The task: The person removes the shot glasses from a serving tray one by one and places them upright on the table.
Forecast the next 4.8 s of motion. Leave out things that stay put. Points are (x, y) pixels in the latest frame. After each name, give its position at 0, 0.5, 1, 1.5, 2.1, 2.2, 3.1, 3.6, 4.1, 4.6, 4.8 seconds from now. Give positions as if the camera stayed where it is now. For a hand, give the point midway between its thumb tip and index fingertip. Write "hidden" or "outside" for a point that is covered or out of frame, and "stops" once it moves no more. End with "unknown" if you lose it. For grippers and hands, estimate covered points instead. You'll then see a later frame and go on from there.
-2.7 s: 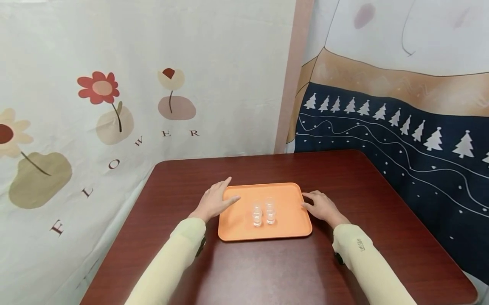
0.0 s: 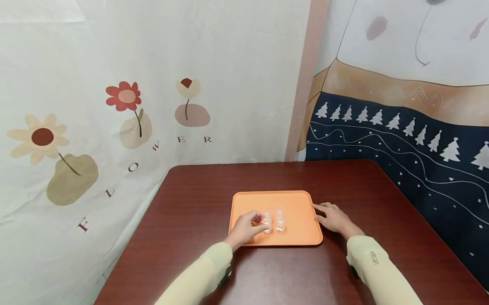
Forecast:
clear shot glass: (267, 225) (265, 223) (252, 212) (236, 195) (217, 186) (215, 185) (210, 193) stops
left hand: (260, 224) (258, 223) (246, 211) (228, 195) (211, 185) (207, 185) (202, 192) (199, 185) (204, 177) (217, 178) (223, 181)

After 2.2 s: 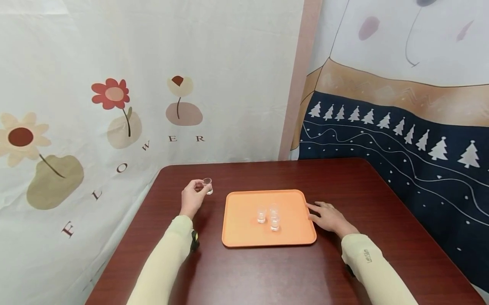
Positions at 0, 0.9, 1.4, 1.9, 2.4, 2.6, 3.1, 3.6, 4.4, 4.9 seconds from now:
left hand: (200, 185) (195, 192) (192, 186) (197, 177) (211, 179) (217, 181) (230, 188) (239, 191) (250, 206) (255, 211)

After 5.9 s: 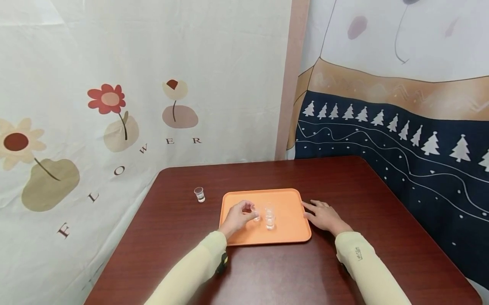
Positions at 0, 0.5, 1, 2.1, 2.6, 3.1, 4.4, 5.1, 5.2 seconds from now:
clear shot glass: (256, 213) (249, 207) (242, 203) (214, 199) (201, 202) stops
left hand: (249, 211) (244, 204) (235, 200) (207, 198) (193, 200) (191, 202) (197, 184) (227, 190) (230, 192)

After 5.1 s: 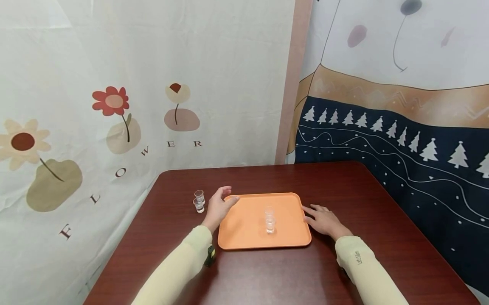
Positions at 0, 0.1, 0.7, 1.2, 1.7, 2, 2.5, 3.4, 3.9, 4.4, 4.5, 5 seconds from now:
clear shot glass: (270, 227) (270, 227) (270, 227) (270, 227) (270, 227) (270, 227) (270, 226) (260, 216) (246, 210) (233, 207) (230, 207) (216, 206)
left hand: (228, 192) (231, 194) (246, 207) (255, 217) (262, 224) (264, 226) (264, 225) (253, 215) (240, 207) (226, 205) (223, 205) (209, 206)

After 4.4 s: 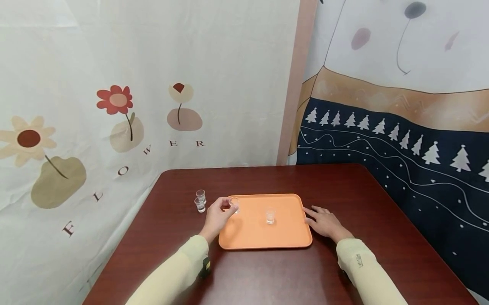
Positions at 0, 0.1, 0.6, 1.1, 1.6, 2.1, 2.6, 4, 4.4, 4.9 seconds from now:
clear shot glass: (235, 207) (232, 207) (218, 206) (204, 209) (198, 212) stops
left hand: (227, 204) (225, 205) (211, 206) (197, 209) (189, 211) (190, 212) (191, 200) (245, 202) (254, 209) (262, 214)

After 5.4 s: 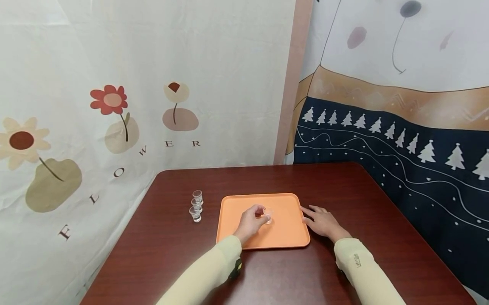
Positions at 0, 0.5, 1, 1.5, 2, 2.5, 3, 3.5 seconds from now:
clear shot glass: (268, 217) (268, 217) (262, 215) (252, 213) (241, 211) (229, 211) (216, 211) (201, 218)
left hand: (262, 215) (263, 215) (257, 212) (246, 208) (235, 207) (222, 207) (210, 211) (193, 217)

